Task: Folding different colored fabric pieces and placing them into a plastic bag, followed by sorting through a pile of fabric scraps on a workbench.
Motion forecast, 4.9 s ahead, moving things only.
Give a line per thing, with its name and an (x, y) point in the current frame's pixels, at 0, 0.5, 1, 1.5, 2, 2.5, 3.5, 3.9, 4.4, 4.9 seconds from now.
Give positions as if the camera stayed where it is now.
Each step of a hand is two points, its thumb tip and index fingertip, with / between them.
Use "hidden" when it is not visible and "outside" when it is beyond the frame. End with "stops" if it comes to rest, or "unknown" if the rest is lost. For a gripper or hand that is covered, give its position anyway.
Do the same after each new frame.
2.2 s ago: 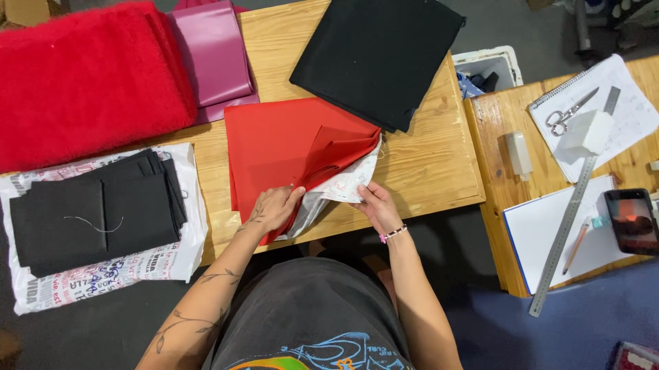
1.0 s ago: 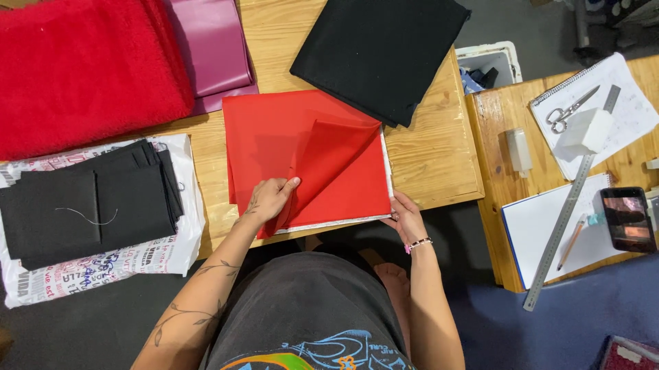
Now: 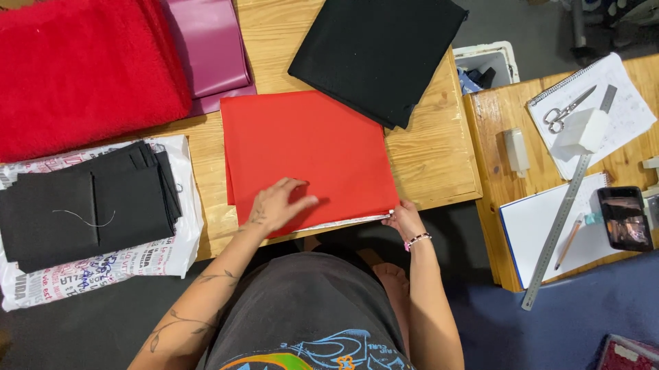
red fabric sheets: (307, 159) (286, 145) (283, 146) (308, 158) (312, 157) (313, 158) (287, 200) (299, 228) (304, 97) (304, 97)
white patterned fabric: (355, 220) (339, 171) (323, 173) (314, 228) (314, 228) (314, 228) (314, 228) (314, 228) hidden hidden
large folded black fabric: (378, 53) (378, 53) (378, 53) (378, 53) (378, 53) (378, 53) (338, 105) (312, 152) (315, 167) (291, 173)
stack of black fabric strips: (89, 208) (89, 208) (89, 208) (89, 208) (89, 208) (89, 208) (89, 208) (89, 208) (89, 208) (72, 218)
left hand: (316, 196)/(306, 184) (312, 203)/(305, 187) (299, 195)/(291, 194) (310, 208)/(305, 190) (232, 182)/(225, 171) (281, 190)/(283, 178) (243, 163)/(271, 164) (267, 179)/(265, 167) (207, 196)/(152, 187) (158, 206)/(137, 199)
right hand: (391, 201)/(389, 200) (355, 165)/(353, 161) (353, 143)/(352, 150) (367, 180)/(380, 168) (364, 179)/(378, 174) (366, 173)/(378, 173) (309, 165)/(324, 140) (378, 221)/(364, 212) (384, 154)/(393, 149) (371, 156)/(373, 148)

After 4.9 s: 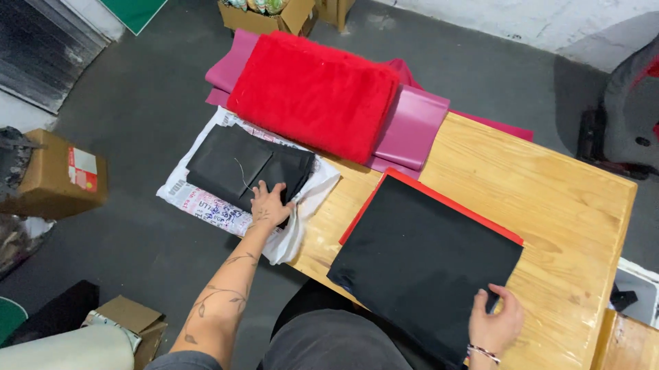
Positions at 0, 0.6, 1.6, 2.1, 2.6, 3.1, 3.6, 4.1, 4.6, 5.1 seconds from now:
red fabric sheets: (453, 203) (453, 203) (453, 203) (453, 203) (453, 203) (455, 206) (446, 209) (460, 199) (452, 214) (434, 209)
large folded black fabric: (427, 262) (513, 230) (513, 230) (513, 230) (513, 230) (449, 259) (431, 252) (414, 256) (397, 239) (387, 241)
stack of black fabric strips: (247, 173) (274, 174) (409, 256) (418, 252) (423, 250) (426, 256) (413, 253) (420, 244) (407, 247) (396, 251)
printed white plastic bag: (227, 213) (227, 213) (227, 213) (227, 213) (227, 213) (227, 213) (227, 213) (257, 178) (259, 196) (254, 203)
left hand: (293, 202)/(284, 187) (271, 185)/(271, 184) (315, 200)/(323, 182) (435, 306)/(462, 286) (447, 313)/(452, 269) (361, 225)/(346, 223) (362, 220)/(349, 226) (308, 220)/(307, 224) (310, 213)/(297, 218) (318, 230)/(316, 210)
right hand: (485, 293)/(492, 288) (394, 255)/(389, 247) (453, 295)/(464, 281) (467, 293)/(486, 270) (469, 283)/(506, 299) (471, 293)/(497, 282) (452, 296)/(457, 279) (474, 305)/(459, 297) (447, 289)/(450, 271) (474, 274)/(503, 262)

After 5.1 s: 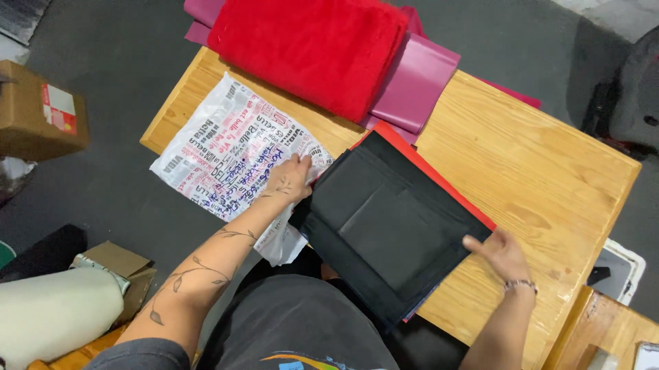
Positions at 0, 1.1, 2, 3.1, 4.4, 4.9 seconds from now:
red fabric sheets: (432, 175) (451, 207) (447, 206) (425, 188) (391, 177) (384, 239)
large folded black fabric: (389, 226) (395, 250) (389, 258) (374, 307) (357, 305) (319, 333)
stack of black fabric strips: (389, 218) (378, 235) (370, 242) (373, 233) (361, 242) (326, 273)
printed white plastic bag: (239, 159) (241, 168) (273, 154) (280, 164) (261, 173) (258, 179)
left hand: (309, 190)/(309, 168) (319, 183)/(324, 183) (381, 177)/(380, 175) (275, 229)/(275, 231) (287, 224)/(285, 228) (260, 236)/(259, 236)
right hand: (464, 247)/(493, 235) (394, 208)/(394, 180) (376, 194)/(380, 181) (321, 255)/(311, 223) (394, 195)/(409, 190) (350, 167)/(350, 167)

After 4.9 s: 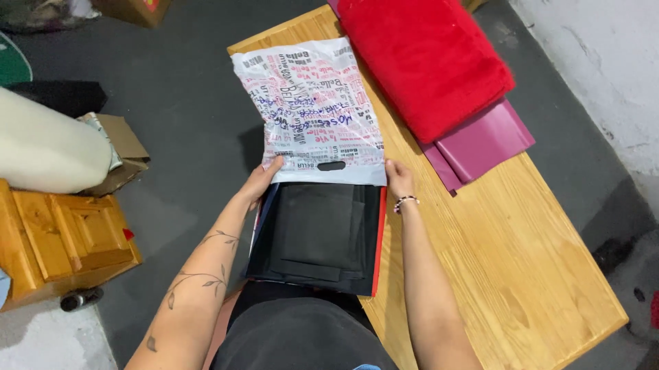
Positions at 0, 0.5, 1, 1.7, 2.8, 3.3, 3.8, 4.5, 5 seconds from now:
red fabric sheets: (380, 236) (372, 269) (367, 283) (242, 219) outside hidden hidden hidden hidden
large folded black fabric: (317, 236) (308, 263) (306, 271) (226, 207) hidden hidden hidden hidden hidden
stack of black fabric strips: (319, 228) (314, 246) (308, 262) (217, 187) hidden hidden hidden hidden hidden
printed white plastic bag: (314, 111) (325, 145) (326, 170) (212, 134) (83, 25) outside outside outside outside
left hand: (292, 152)/(283, 161) (281, 181)/(276, 187) (263, 228)/(264, 220) (140, 192)/(148, 184) outside outside outside outside outside
right hand: (386, 159)/(384, 160) (378, 218)/(378, 216) (372, 255)/(369, 247) (274, 144)/(278, 150) unknown

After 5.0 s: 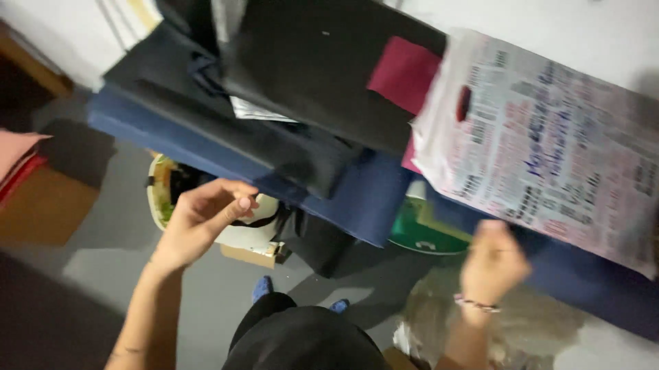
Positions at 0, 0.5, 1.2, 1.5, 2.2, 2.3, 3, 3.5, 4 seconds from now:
long navy folded fabric: (247, 175) (247, 175) (244, 67) (236, 81) (224, 124) (217, 86) (237, 38) (228, 67) (228, 146)
grey folded fabric: hidden hidden (182, 121) (182, 121) (188, 147) (189, 138) (197, 70) (185, 80) hidden
left hand: (248, 203)/(257, 194) (209, 228)/(217, 217) (150, 243)/(160, 237) (156, 245)/(167, 237) (165, 247)/(175, 239) (167, 246)/(178, 238) (167, 252)/(178, 243) (169, 256)/(180, 246) (173, 256)/(185, 246)
right hand: (487, 225)/(470, 242) (203, 182)/(192, 146) (247, 92)/(268, 114) (230, 101)/(254, 124) (218, 148)/(211, 123) (222, 120)/(236, 106) (232, 102)/(254, 97) (219, 114)/(241, 101) (210, 175)/(208, 127)

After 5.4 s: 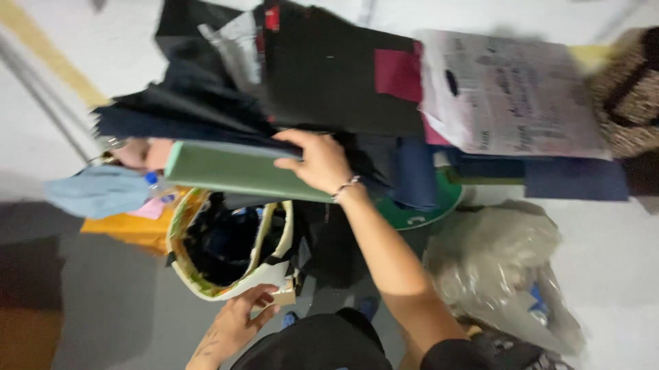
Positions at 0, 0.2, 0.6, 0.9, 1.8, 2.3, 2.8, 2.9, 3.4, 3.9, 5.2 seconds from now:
printed white plastic bag: (510, 95) (510, 95) (510, 95) (510, 95) (510, 95) (510, 95) (510, 95) (510, 95) (520, 83) (518, 79) (537, 83)
long navy folded fabric: (232, 139) (229, 156) (251, 196) stops
small navy fabric piece: (575, 179) (575, 179) (575, 179) (575, 179) (578, 164) (635, 151) (640, 147) (640, 147) (647, 139) (657, 137) outside
dark navy folded scraps: (489, 166) (489, 166) (489, 166) (489, 166) (489, 166) (526, 170) (526, 165) (527, 165) (542, 152) (535, 144) (547, 127)
left hand: (276, 304)/(278, 290) (276, 304)/(278, 289) (297, 307)/(298, 295) (317, 295)/(318, 282) (510, 248)/(516, 231) (516, 183)/(518, 174) (508, 174)/(528, 174) (510, 174)/(522, 174) (517, 174)/(536, 152) (528, 146)/(522, 142) (529, 125)/(541, 126)
right hand: (278, 164)/(275, 138) (272, 172)/(270, 147) (299, 203)/(297, 199) (456, 199)/(450, 201) (581, 147)/(584, 151) (609, 153)/(598, 137) (602, 159)/(609, 134) (603, 159)/(611, 133) (571, 172)/(587, 140) (579, 163)/(602, 138) (586, 150)/(604, 154)

